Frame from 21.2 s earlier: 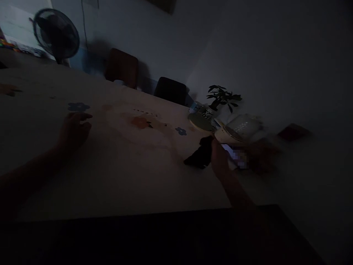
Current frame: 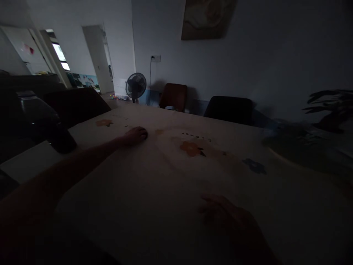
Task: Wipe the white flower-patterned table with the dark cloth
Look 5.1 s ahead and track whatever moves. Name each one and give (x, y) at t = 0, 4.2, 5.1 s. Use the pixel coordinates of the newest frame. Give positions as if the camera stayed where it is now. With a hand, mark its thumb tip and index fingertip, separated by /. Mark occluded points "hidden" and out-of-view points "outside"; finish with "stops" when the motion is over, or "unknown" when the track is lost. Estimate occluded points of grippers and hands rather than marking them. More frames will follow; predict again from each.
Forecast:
dark cloth: (143, 135) (135, 143) (149, 138)
left hand: (146, 139)/(149, 138) (135, 147)/(139, 141) (150, 139)/(152, 135)
right hand: (209, 199)/(198, 199) (205, 216)/(196, 214) (207, 211)/(199, 211)

